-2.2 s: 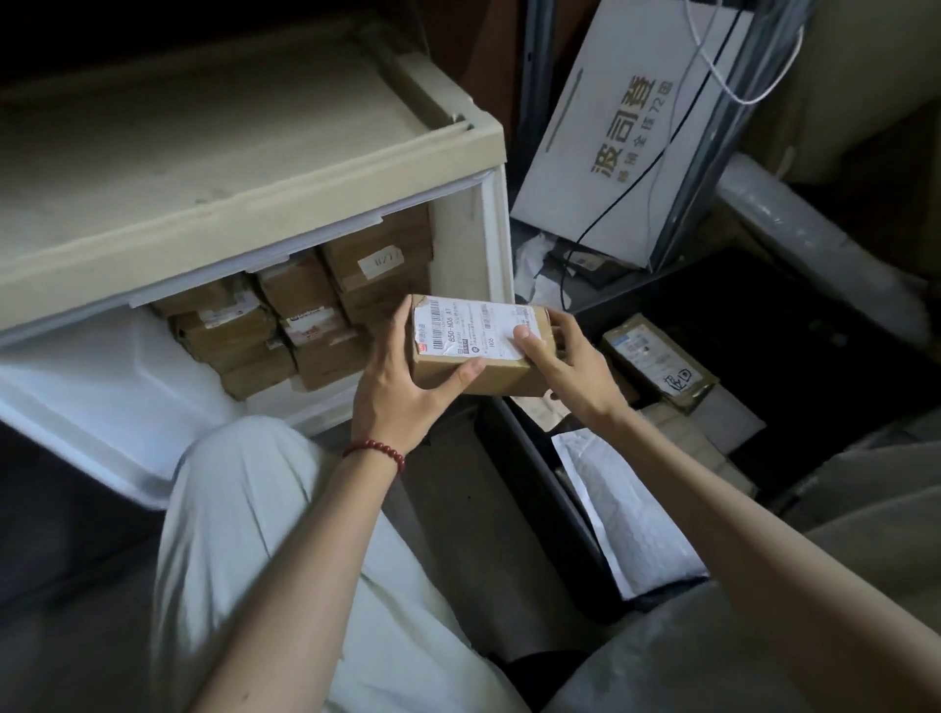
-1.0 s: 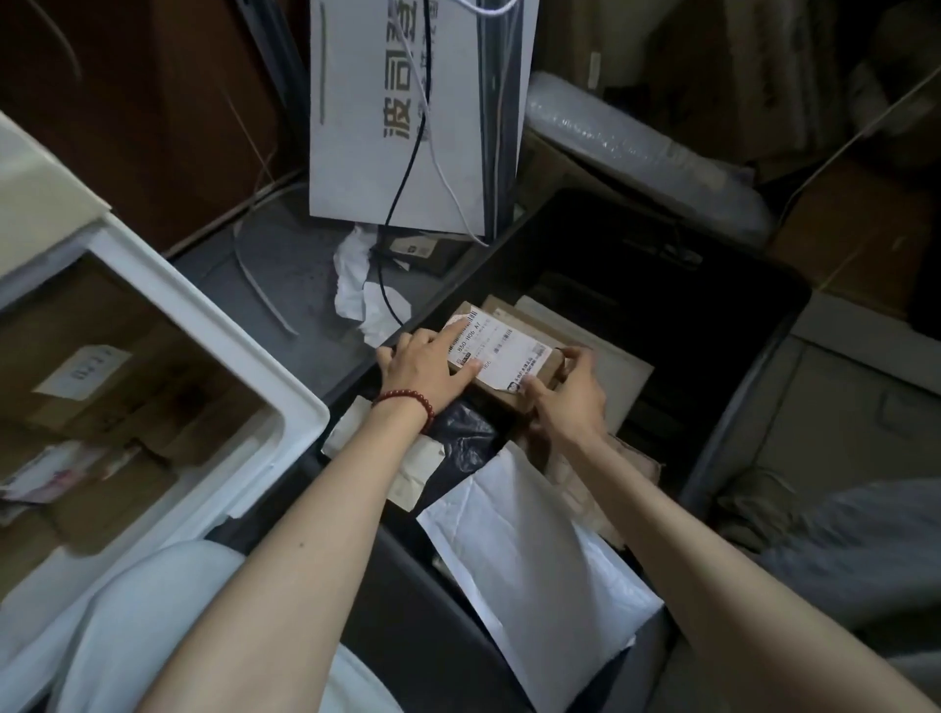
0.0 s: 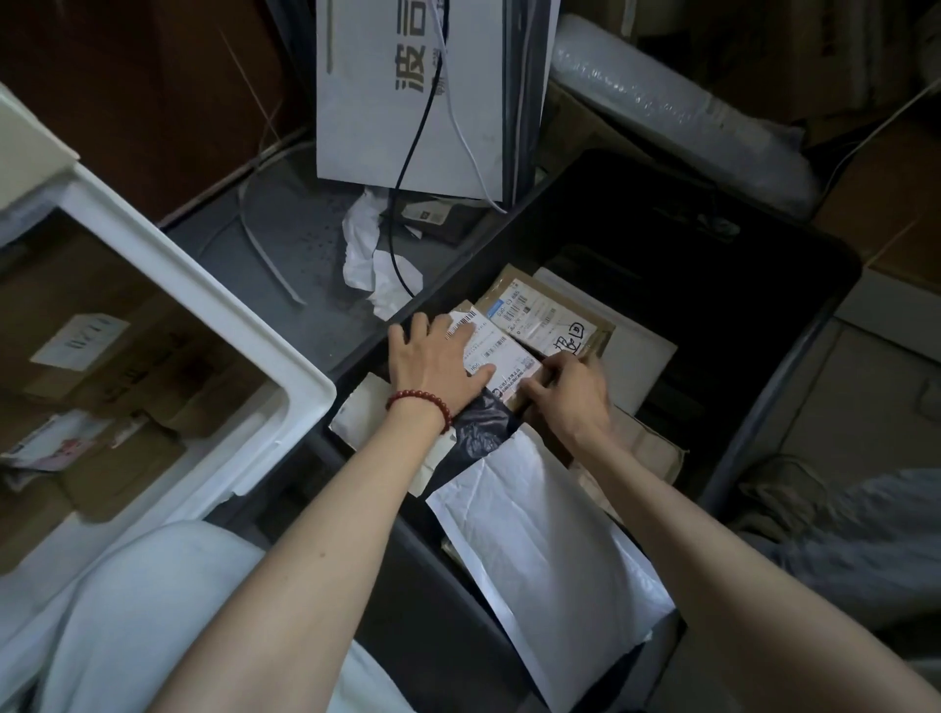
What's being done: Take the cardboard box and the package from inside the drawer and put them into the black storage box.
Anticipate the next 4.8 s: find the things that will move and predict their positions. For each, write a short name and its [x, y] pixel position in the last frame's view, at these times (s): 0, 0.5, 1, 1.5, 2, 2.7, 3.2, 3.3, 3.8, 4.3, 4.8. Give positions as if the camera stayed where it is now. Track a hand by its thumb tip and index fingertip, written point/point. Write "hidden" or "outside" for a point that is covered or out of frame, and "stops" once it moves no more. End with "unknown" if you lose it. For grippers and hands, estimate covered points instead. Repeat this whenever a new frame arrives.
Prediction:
small taped cardboard box with barcode label: outside outside outside outside outside hidden hidden hidden outside outside [174, 557]
left hand: [491, 358]/[466, 316] [429, 368]/[404, 325] [273, 499]/[258, 449] outside outside outside outside unknown
right hand: [526, 377]/[544, 363] [468, 361]/[493, 321] [333, 462]/[349, 403] [135, 558]/[163, 487] [41, 524]/[79, 450] [8, 529]/[24, 442] [36, 510]/[53, 432] [49, 511]/[67, 433] [70, 526]/[88, 434] [88, 583]/[102, 456] [274, 522]/[275, 438]

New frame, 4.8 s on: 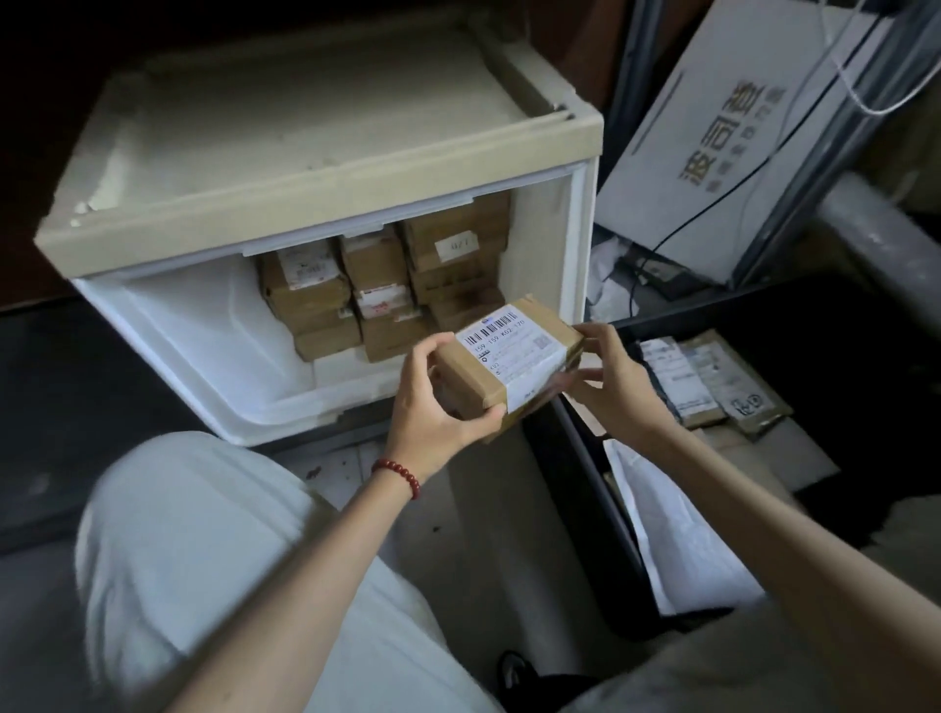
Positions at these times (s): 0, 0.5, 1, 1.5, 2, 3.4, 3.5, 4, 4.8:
small taped cardboard box with barcode label: [507, 360] [605, 373] [633, 373] [624, 349] [606, 334] [647, 362] [656, 368] [812, 390] [893, 435]
left hand: [505, 409]/[455, 340] [566, 364]/[536, 338] [598, 414]/[580, 328] [585, 365]/[560, 318] [553, 346]/[533, 323] [607, 386]/[581, 318] [613, 389]/[589, 323] [754, 385]/[745, 335] [827, 451]/[891, 390]
right hand: [553, 376]/[571, 333] [645, 376]/[666, 338] [680, 380]/[693, 359] [645, 404]/[700, 341] [634, 409]/[690, 321] [662, 378]/[681, 358] [663, 392]/[692, 364] [809, 404]/[843, 383] [875, 450]/[921, 424]

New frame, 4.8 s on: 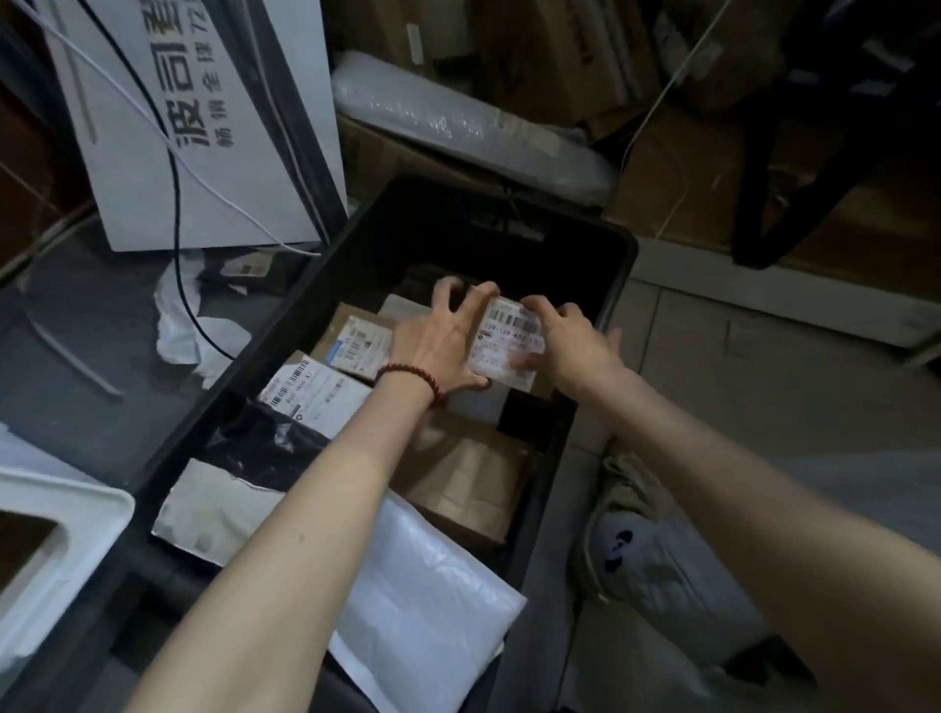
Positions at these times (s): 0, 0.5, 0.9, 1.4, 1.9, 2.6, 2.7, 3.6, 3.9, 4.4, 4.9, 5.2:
small taped cardboard box with barcode label: [503, 345] [499, 384] [496, 403] [488, 411] [479, 420] stops
left hand: [484, 377]/[487, 286] [496, 408]/[499, 329] [490, 400]/[486, 354] [358, 399]/[330, 354] [37, 657]/outside outside outside outside outside outside outside outside
right hand: [509, 355]/[525, 300] [501, 391]/[509, 337] [514, 392]/[511, 362] [380, 396]/[392, 342] [87, 605]/[75, 530] outside outside outside outside outside outside outside

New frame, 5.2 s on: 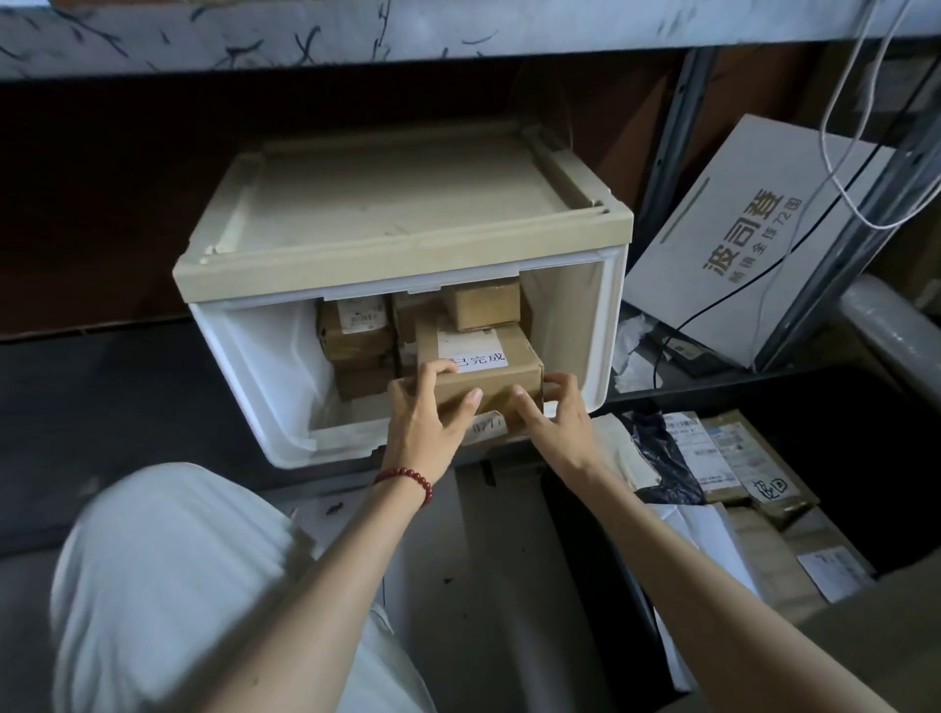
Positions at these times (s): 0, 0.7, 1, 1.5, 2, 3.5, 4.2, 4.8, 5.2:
large cardboard box with 已完成 sticker: [479, 375] [473, 378] [487, 374] [550, 405] [583, 443] [730, 396] [726, 415] [763, 436] [777, 432]
left hand: [479, 391]/[458, 364] [449, 367]/[420, 365] [470, 383]/[426, 356] [525, 467]/[488, 400] [558, 488]/[538, 461] [665, 386]/[698, 405] [709, 432]/[666, 406] [724, 438]/[696, 425] [741, 437]/[711, 407]
right hand: [511, 387]/[534, 380] [522, 355]/[529, 367] [535, 373]/[540, 381] [587, 427]/[596, 414] [644, 472]/[646, 446] [789, 426]/[752, 428] [818, 459]/[824, 441] [825, 464]/[829, 460] [841, 458]/[842, 453]

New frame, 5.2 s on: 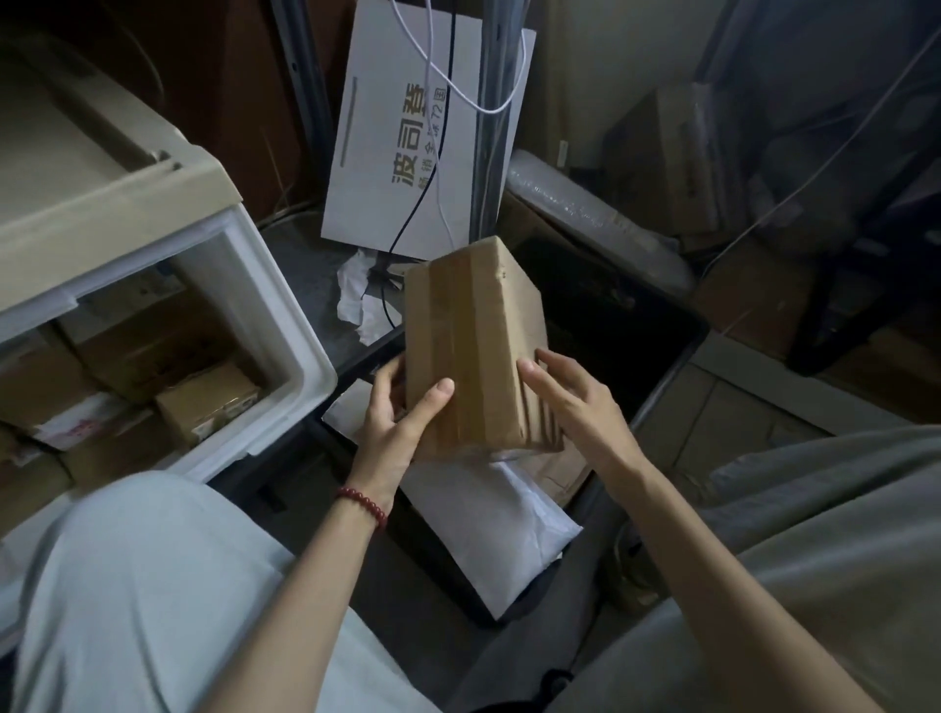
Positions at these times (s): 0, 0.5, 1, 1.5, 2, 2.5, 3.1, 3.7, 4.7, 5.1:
large cardboard box with 已完成 sticker: [478, 353] [485, 380] [509, 330] [550, 289] [584, 301] [535, 325] [541, 320] stops
narrow cardboard box with shipping labels: [209, 403] [209, 403] [209, 403] [209, 403] [209, 403] [209, 403] [209, 403] [209, 403] [199, 401] [172, 385]
left hand: [448, 379]/[422, 350] [473, 390]/[431, 364] [497, 319]/[481, 313] [523, 266]/[491, 256] [554, 288]/[531, 258] [511, 325]/[502, 300] [477, 356]/[459, 328] [286, 440]/[252, 411] [191, 431]/[134, 392] [172, 408]/[119, 379]
right hand: [524, 362]/[532, 342] [525, 385]/[543, 357] [548, 337]/[567, 325] [600, 279]/[618, 284] [611, 305]/[637, 316] [560, 351]/[589, 336] [508, 358]/[531, 335] [315, 418]/[336, 380] [227, 407]/[229, 354] [195, 389]/[192, 333]

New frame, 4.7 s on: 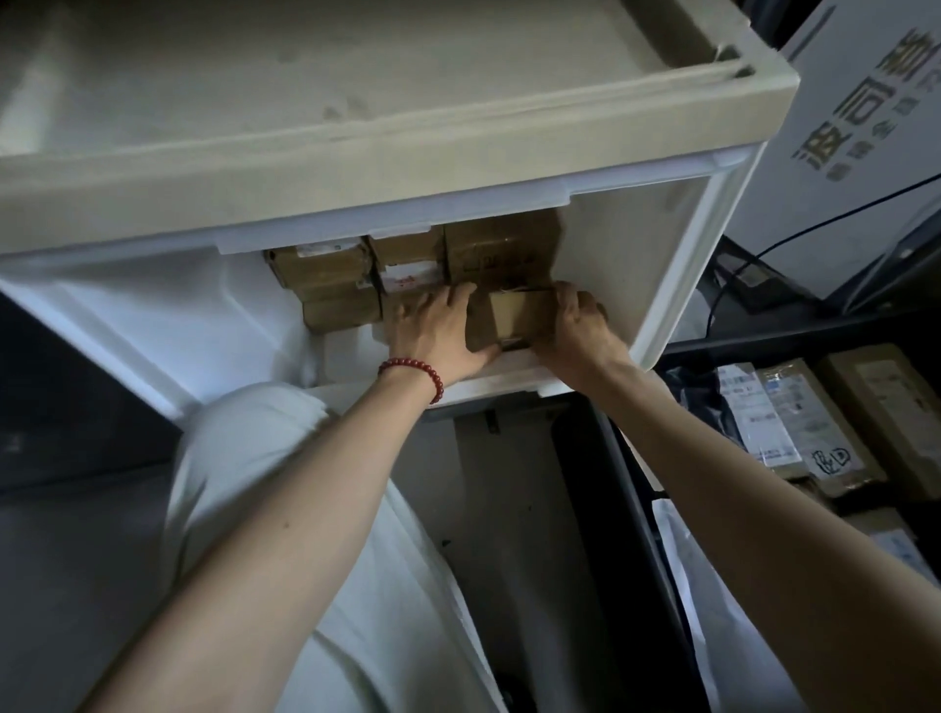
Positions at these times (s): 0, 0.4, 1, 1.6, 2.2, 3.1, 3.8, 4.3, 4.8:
narrow cardboard box with shipping labels: [515, 316] [508, 291] [547, 321] [713, 450] [738, 451] [752, 415] [751, 423] [801, 417] outside
left hand: [498, 340]/[470, 280] [501, 314]/[471, 264] [559, 286]/[513, 225] [717, 379]/[665, 347] [781, 484]/[703, 376] [769, 425]/[726, 381] [738, 396]/[733, 375] [825, 485]/[751, 364] outside/[907, 384]
right hand: [535, 336]/[559, 284] [525, 307]/[546, 250] [580, 319]/[623, 244] [759, 454]/[760, 398] [825, 459]/[811, 431] [811, 467]/[811, 414] [812, 482]/[865, 417] [820, 496]/[868, 424] outside

